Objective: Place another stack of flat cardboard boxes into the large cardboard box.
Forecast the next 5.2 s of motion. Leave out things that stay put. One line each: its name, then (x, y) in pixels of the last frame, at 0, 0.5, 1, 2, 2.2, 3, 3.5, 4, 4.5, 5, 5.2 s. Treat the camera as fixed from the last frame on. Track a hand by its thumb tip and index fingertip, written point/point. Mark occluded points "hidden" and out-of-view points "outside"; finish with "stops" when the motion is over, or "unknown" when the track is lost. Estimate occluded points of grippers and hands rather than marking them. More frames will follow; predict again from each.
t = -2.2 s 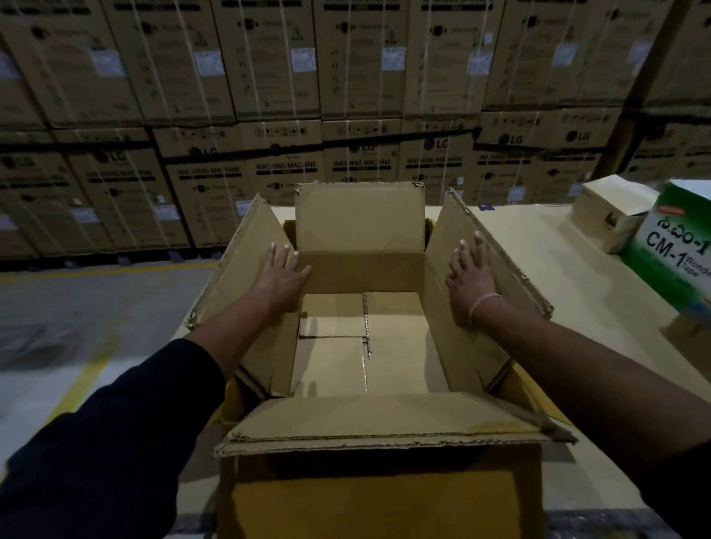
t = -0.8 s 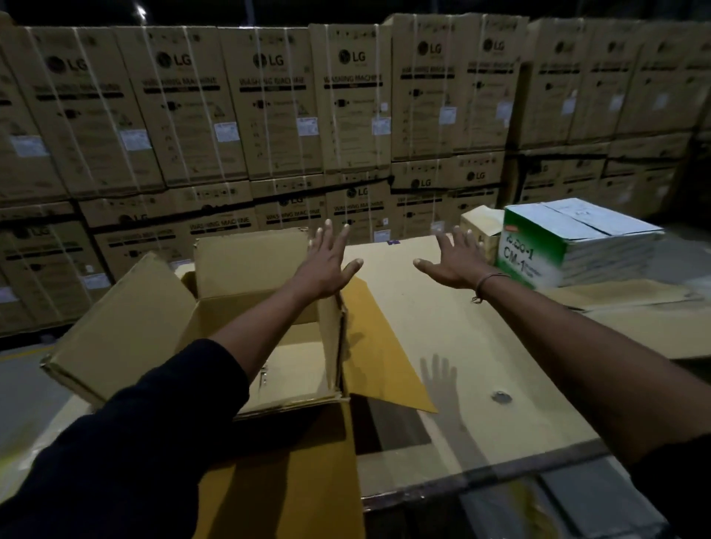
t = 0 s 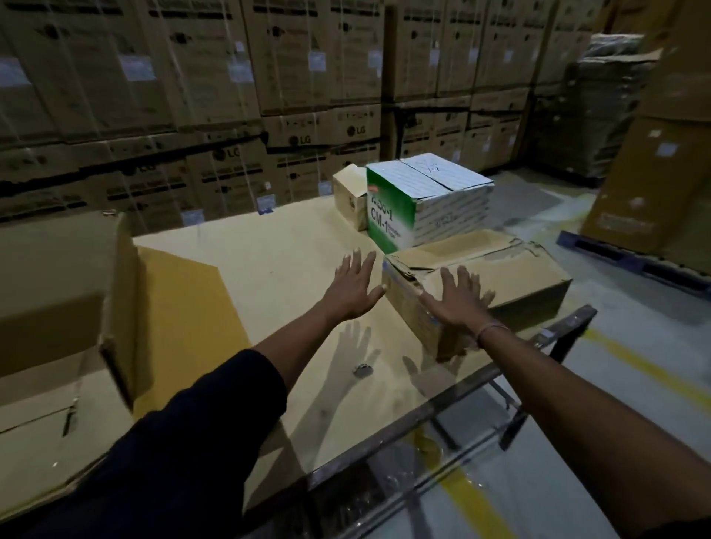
flat brown cardboard box with torn flaps: (475, 287) (473, 277) (471, 278) (440, 336) (426, 341) (404, 323) (325, 204) (22, 39) outside outside outside
left hand: (385, 284)/(370, 252) (418, 259)/(409, 237) (424, 260)/(406, 250) (394, 340)/(350, 340) (391, 350)/(344, 366) (380, 327)/(315, 345) (294, 212)/(222, 219) (11, 73)/outside outside outside outside
right hand: (419, 290)/(444, 267) (439, 281)/(464, 270) (444, 283)/(470, 274) (448, 332)/(472, 312) (440, 333)/(458, 308) (411, 312)/(424, 281) (340, 194)/(372, 164) (95, 52)/outside outside outside outside/(35, 296)

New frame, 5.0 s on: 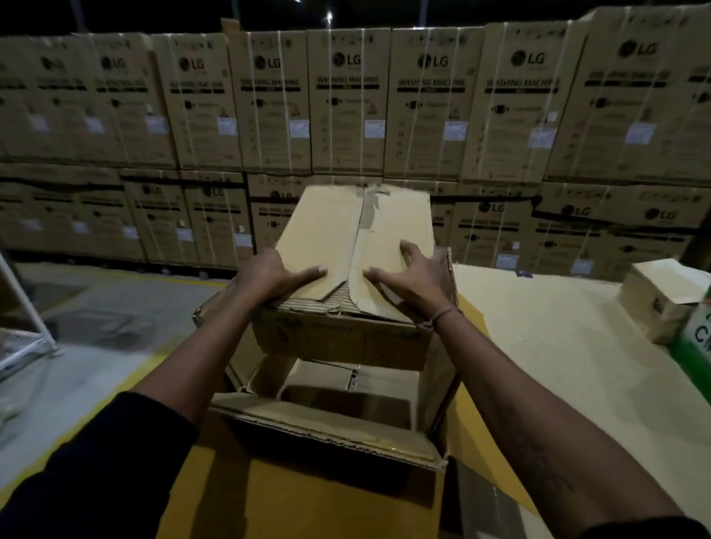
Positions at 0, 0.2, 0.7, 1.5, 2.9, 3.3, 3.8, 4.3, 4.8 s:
flat brown cardboard box with torn flaps: (353, 270) (351, 313) (348, 351) (340, 350) (342, 349) (346, 347) (331, 353) stops
left hand: (326, 269)/(283, 258) (331, 309)/(302, 292) (321, 372)/(292, 355) (349, 330)/(345, 325) (335, 316)/(351, 280) (321, 302)/(340, 278) (317, 317)/(334, 289) (300, 341)/(317, 315) (321, 339)/(327, 318)
right hand: (368, 269)/(402, 244) (365, 310)/(402, 294) (350, 374)/(395, 350) (352, 361)/(358, 335) (370, 342)/(392, 339) (369, 335)/(382, 346) (347, 421)/(366, 391) (362, 394)/(389, 355) (372, 372)/(395, 335)

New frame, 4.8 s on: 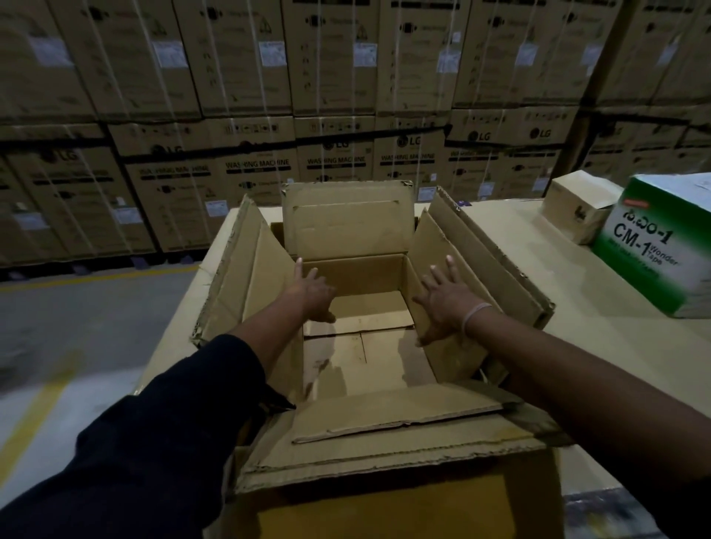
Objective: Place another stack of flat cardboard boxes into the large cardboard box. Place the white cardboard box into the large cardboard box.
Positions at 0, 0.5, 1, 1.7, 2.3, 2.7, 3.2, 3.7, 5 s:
flat brown cardboard box with torn flaps: (361, 333) (368, 333) (371, 334) (372, 332) (370, 331) (368, 330) (375, 329) (394, 321) (394, 321)
left hand: (335, 318)/(328, 292) (300, 334)/(284, 293) (300, 322)/(289, 281) (274, 281)/(267, 268) (290, 283)/(276, 256) (281, 292)/(261, 275) (312, 285)/(285, 244) (403, 238)/(370, 195) outside/(693, 208)
right hand: (414, 340)/(417, 293) (458, 336)/(449, 289) (457, 337)/(447, 292) (458, 281)/(464, 278) (441, 284)/(450, 252) (438, 302)/(448, 261) (421, 284)/(430, 232) (449, 237)/(469, 191) outside

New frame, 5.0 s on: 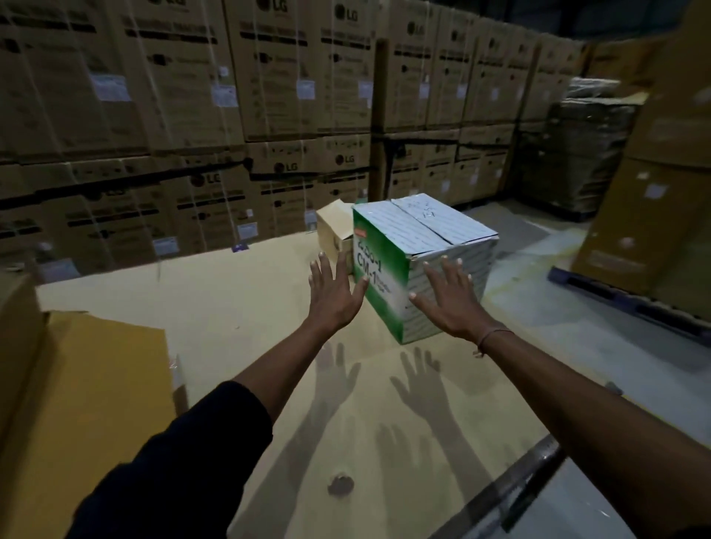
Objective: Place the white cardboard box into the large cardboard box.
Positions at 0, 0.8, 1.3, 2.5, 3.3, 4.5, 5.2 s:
white and green CM-1 tape box: (422, 264) (399, 275) (383, 278) (308, 268) (190, 146) outside (19, 373)
left hand: (365, 276)/(341, 251) (419, 227)/(390, 218) (425, 231)/(399, 221) (362, 274)/(312, 254) (155, 208)/(67, 138) unknown
right hand: (414, 293)/(428, 261) (459, 225)/(464, 207) (455, 225)/(456, 212) (440, 259)/(433, 222) (271, 192)/(311, 128) outside outside

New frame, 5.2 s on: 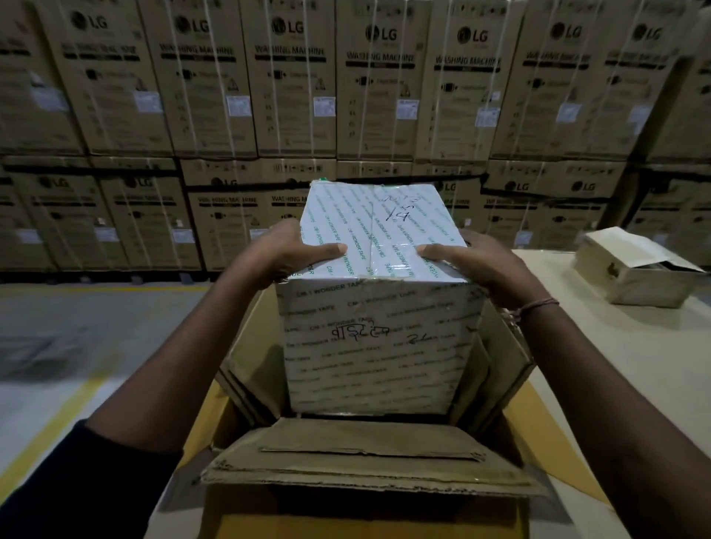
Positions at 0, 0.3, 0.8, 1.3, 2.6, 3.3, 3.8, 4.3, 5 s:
white and green CM-1 tape box: (378, 295) (372, 315) (371, 328) (369, 328) (367, 331) (374, 338) (371, 324) (368, 336) (361, 327)
left hand: (343, 248)/(333, 248) (342, 278)/(326, 267) (347, 318)/(328, 282) (329, 304)/(322, 278) (345, 267)/(328, 236) (323, 323)/(333, 292) (349, 236)/(352, 199) (336, 248)/(332, 232) (311, 270)/(306, 249)
right hand: (424, 246)/(427, 244) (413, 275)/(416, 266) (402, 312)/(420, 288) (345, 316)/(361, 311) (421, 333)/(439, 297) (418, 317)/(439, 293) (415, 316)/(424, 303) (388, 330)/(408, 346) (424, 267)/(405, 298)

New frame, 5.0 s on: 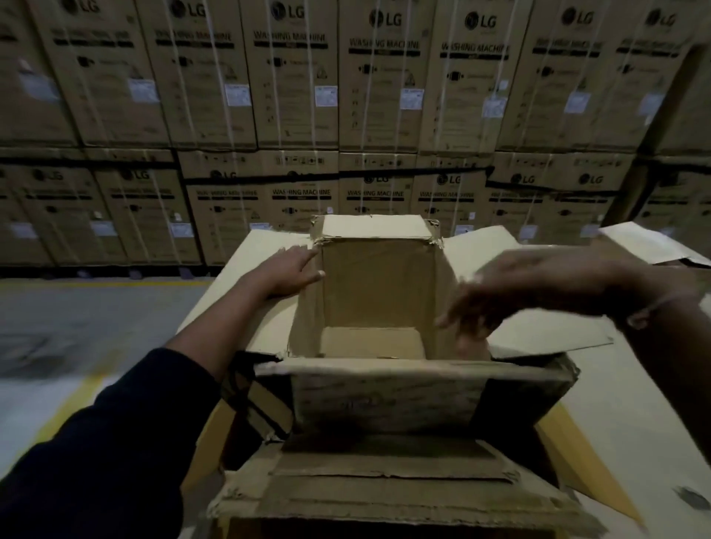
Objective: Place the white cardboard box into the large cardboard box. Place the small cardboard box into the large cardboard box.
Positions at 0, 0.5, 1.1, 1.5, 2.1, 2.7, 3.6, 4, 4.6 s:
white and green CM-1 tape box: (378, 333) (382, 345) (364, 328) (364, 328) (364, 328) hidden hidden hidden hidden
small brown cardboard box: (650, 247) (650, 247) (650, 247) (650, 247) (650, 247) (650, 247) (656, 264) (652, 267) (686, 312)
left hand: (322, 271)/(315, 248) (330, 286)/(320, 259) (526, 294)/(501, 248) outside outside outside/(693, 280) (681, 251)/(658, 242) (675, 262)/(650, 252) outside/(684, 295)
right hand: (464, 276)/(437, 308) (416, 403)/(413, 353) (627, 324)/(611, 287) outside outside outside (692, 250)/(689, 249) (688, 260)/(690, 253) outside

